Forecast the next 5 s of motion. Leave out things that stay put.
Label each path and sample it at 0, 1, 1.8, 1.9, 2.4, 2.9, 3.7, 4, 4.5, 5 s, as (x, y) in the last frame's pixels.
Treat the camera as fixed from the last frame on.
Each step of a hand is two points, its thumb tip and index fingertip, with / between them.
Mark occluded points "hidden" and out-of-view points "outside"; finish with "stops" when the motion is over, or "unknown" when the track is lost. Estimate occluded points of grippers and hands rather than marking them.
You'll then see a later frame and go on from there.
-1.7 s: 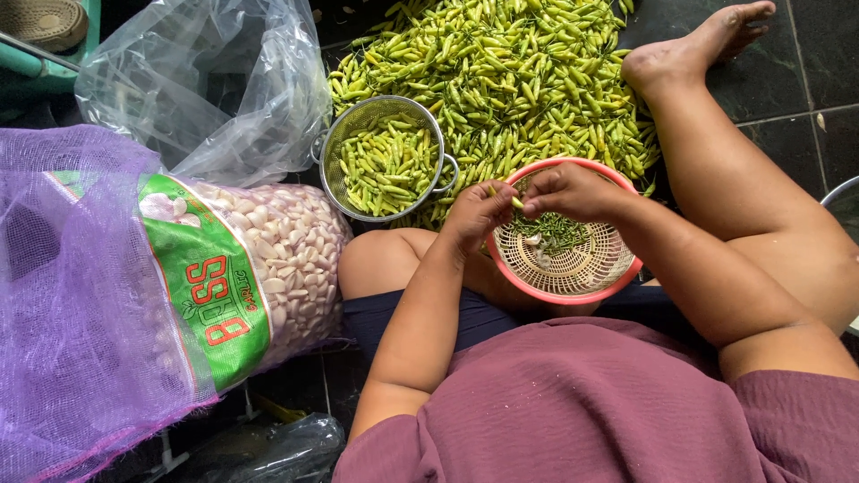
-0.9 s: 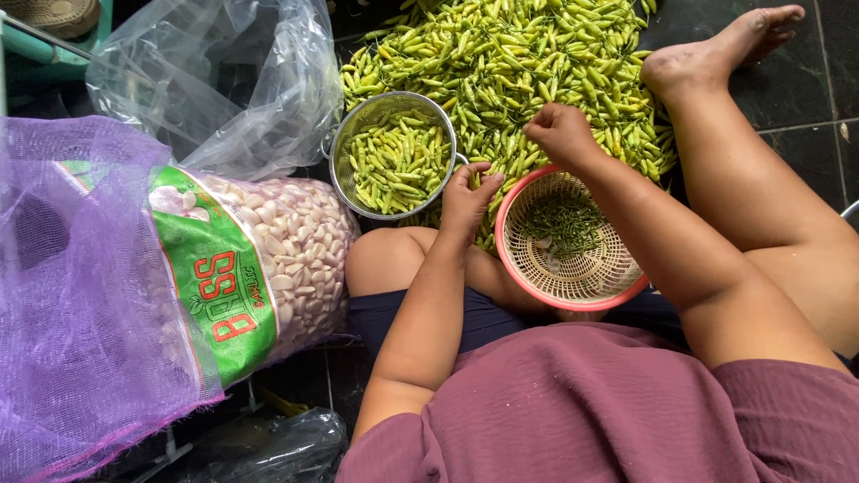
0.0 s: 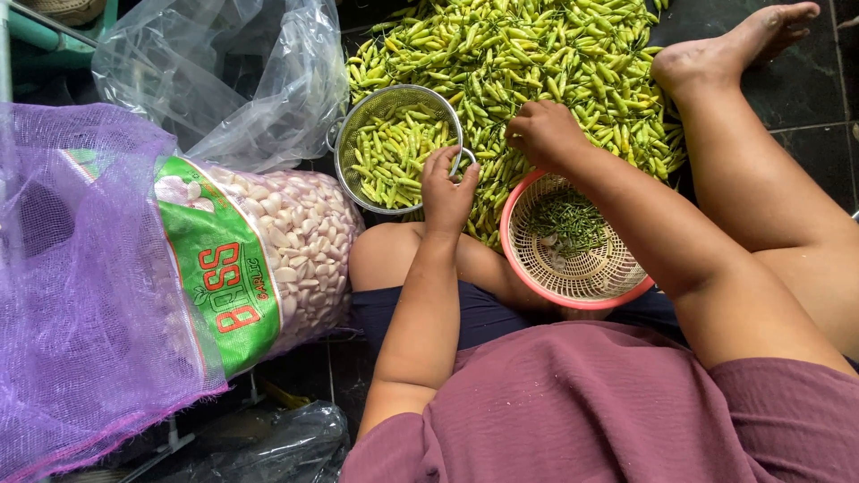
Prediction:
green chili pepper: hidden hidden (500, 168) (504, 173) (528, 177) (530, 188) hidden hidden hidden hidden
green chili pepper: hidden hidden hidden hidden hidden hidden (529, 174) (461, 149) hidden hidden
left hand: (477, 164)/(459, 147) (459, 161)/(463, 154) (509, 173)/(505, 164) (513, 177)/(511, 170) (517, 174)/(523, 171) (547, 191)/(543, 191) (518, 174)/(523, 174) (465, 151)/(466, 147) (459, 157)/(442, 140) (511, 172)/(505, 168)
right hand: (510, 141)/(510, 133) (535, 172)/(537, 171) (512, 166)/(516, 168) (516, 169)/(524, 173) (542, 162)/(541, 163) (558, 172)/(561, 172) (534, 191)/(534, 189) (562, 217)/(557, 217) (504, 105)/(509, 90) (515, 190)/(520, 191)

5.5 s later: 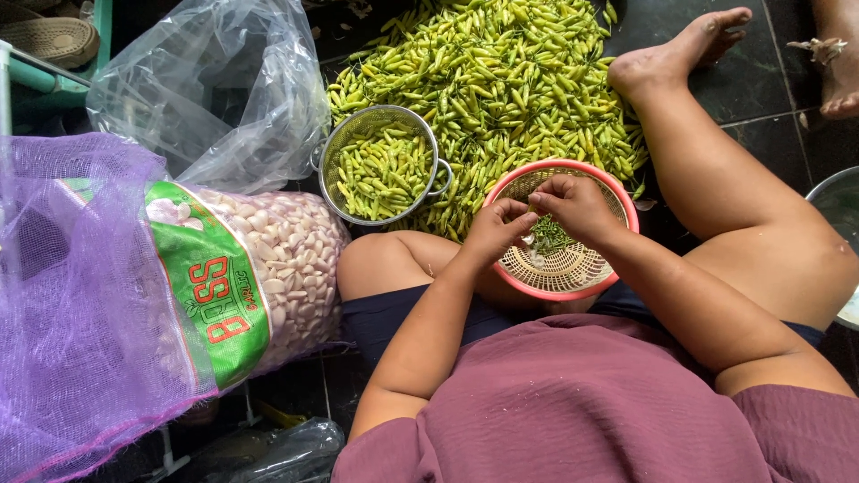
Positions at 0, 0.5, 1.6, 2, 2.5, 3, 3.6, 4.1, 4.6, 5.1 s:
green chili pepper: hidden hidden (500, 182) (516, 207) (528, 205) hidden hidden hidden hidden hidden
green chili pepper: hidden hidden hidden hidden hidden hidden hidden (469, 179) (521, 199) (538, 219)
left hand: (534, 215)/(528, 209) (441, 179)/(429, 159) (495, 184)/(494, 180) (513, 206)/(513, 206) (531, 209)/(524, 202) (426, 176)/(400, 154) (455, 183)/(441, 168) (470, 179)/(464, 169) (504, 201)/(504, 195) (542, 233)/(536, 225)
right hand: (532, 198)/(535, 200) (556, 214)/(562, 215) (508, 190)/(507, 189) (539, 204)/(539, 212) (535, 213)/(546, 217) (490, 128)/(497, 122) (487, 128)/(494, 121) (482, 175)/(485, 180) (531, 198)/(531, 195) (540, 218)/(546, 223)

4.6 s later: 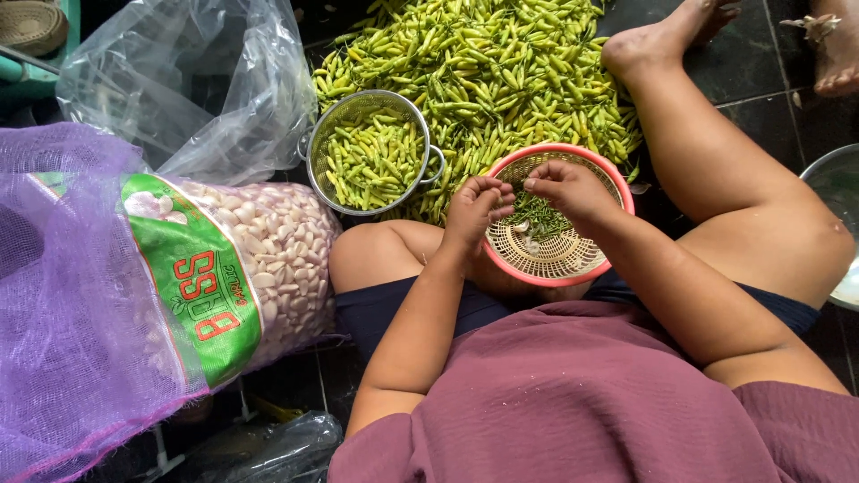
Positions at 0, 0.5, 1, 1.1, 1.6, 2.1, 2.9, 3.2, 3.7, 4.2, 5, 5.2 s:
green chili pepper: (518, 186) (535, 206) hidden hidden hidden hidden hidden hidden hidden hidden hidden hidden
green chili pepper: hidden hidden hidden hidden hidden hidden (479, 127) (478, 170) (513, 182) (500, 177) hidden hidden
left hand: (501, 189)/(500, 183) (539, 221)/(532, 213) (532, 210)/(535, 200) (533, 212)/(538, 201) (543, 224)/(535, 213) (424, 169)/(403, 144) (459, 173)/(445, 157) (471, 165)/(469, 153) (512, 184)/(504, 177) (510, 183)/(504, 177) (455, 161)/(439, 149) (479, 173)/(475, 175)
right hand: (527, 185)/(528, 182) (537, 205)/(543, 210) (553, 191)/(557, 190) (551, 190)/(554, 191) (541, 195)/(543, 197) (550, 209)/(552, 206) (487, 132)/(488, 126) (488, 179)/(488, 176) (520, 180)/(535, 182) (521, 203)/(527, 210) (479, 136)/(486, 139) (487, 188)/(493, 191)

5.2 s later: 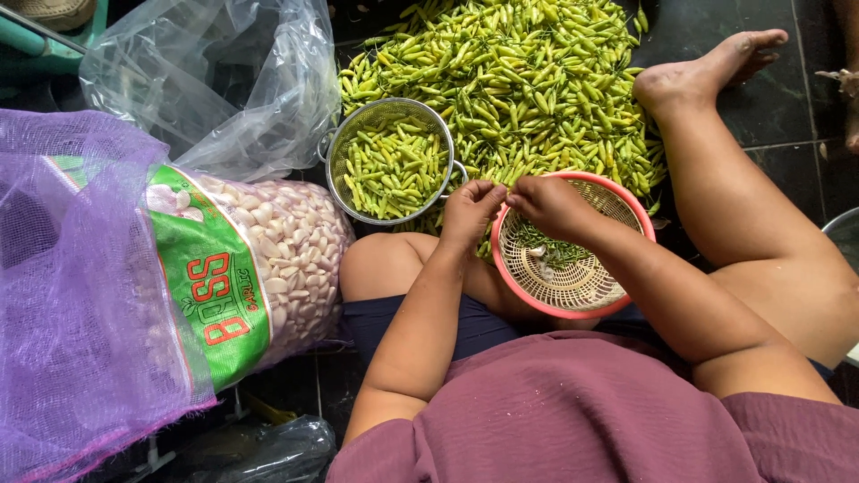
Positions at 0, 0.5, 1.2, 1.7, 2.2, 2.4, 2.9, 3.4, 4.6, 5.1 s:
left hand: (504, 188)/(498, 188) (420, 171)/(386, 151) (518, 195)/(510, 179) (484, 184)/(476, 174) (465, 165)/(454, 149) (485, 171)/(474, 157) (537, 221)/(535, 213) (446, 174)/(422, 150) (446, 184)/(425, 162) (485, 176)/(464, 159)
right hand: (512, 204)/(517, 207) (535, 197)/(539, 194) (517, 170)/(518, 171) (565, 210)/(567, 206) (535, 92)/(546, 87) (538, 109)/(545, 112) (550, 236)/(560, 237) (496, 132)/(497, 124) (507, 167)/(509, 155) (496, 156)/(499, 149)

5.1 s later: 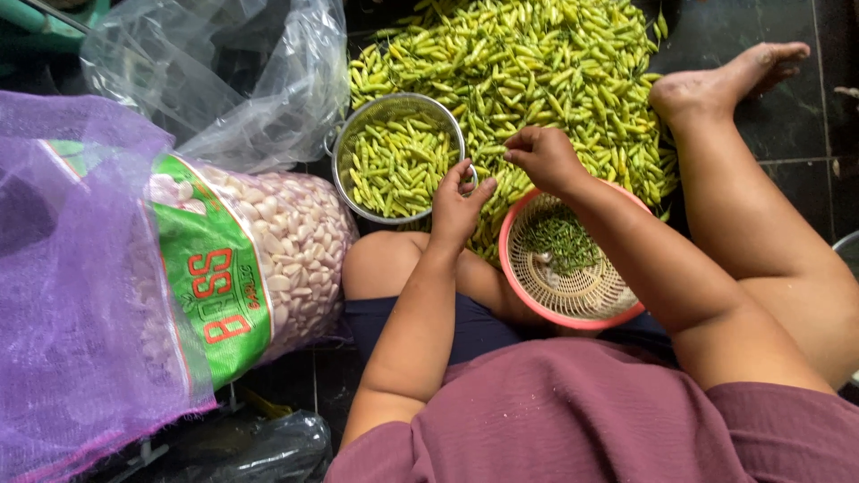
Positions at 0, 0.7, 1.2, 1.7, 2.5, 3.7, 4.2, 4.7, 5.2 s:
left hand: (495, 180)/(473, 161) (448, 168)/(422, 151) (485, 192)/(470, 174) (505, 213)/(507, 207) (510, 198)/(490, 177) (510, 187)/(492, 160) (522, 243)/(523, 232) (482, 183)/(466, 157) (529, 213)/(522, 198)
right hand: (506, 159)/(509, 152) (558, 220)/(563, 219) (499, 153)/(500, 148) (570, 243)/(567, 243) (505, 169)/(509, 169) (529, 139)/(531, 134) (557, 252)/(559, 253) (550, 96)/(553, 93) (529, 200)/(527, 193)

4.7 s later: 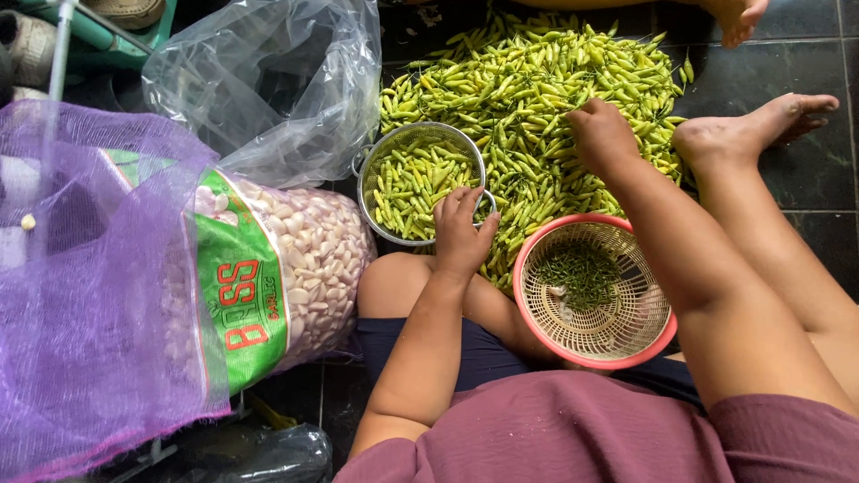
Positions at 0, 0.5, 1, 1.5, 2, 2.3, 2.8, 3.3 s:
green chili pepper: hidden hidden hidden hidden (529, 148) (552, 242) hidden hidden
left hand: (497, 215)/(481, 189) (543, 248)/(536, 233) (566, 279)/(564, 260) (474, 207)/(457, 171) (513, 218)/(495, 190) (552, 266)/(551, 255) (471, 208)/(441, 173) (494, 217)/(475, 188)
right hand: (568, 130)/(571, 128) (544, 235)/(542, 227) (576, 253)/(581, 256) (571, 224)/(564, 220) (534, 152)/(537, 152) (558, 246)/(557, 247) (531, 177)/(537, 172) (502, 140)/(511, 138)

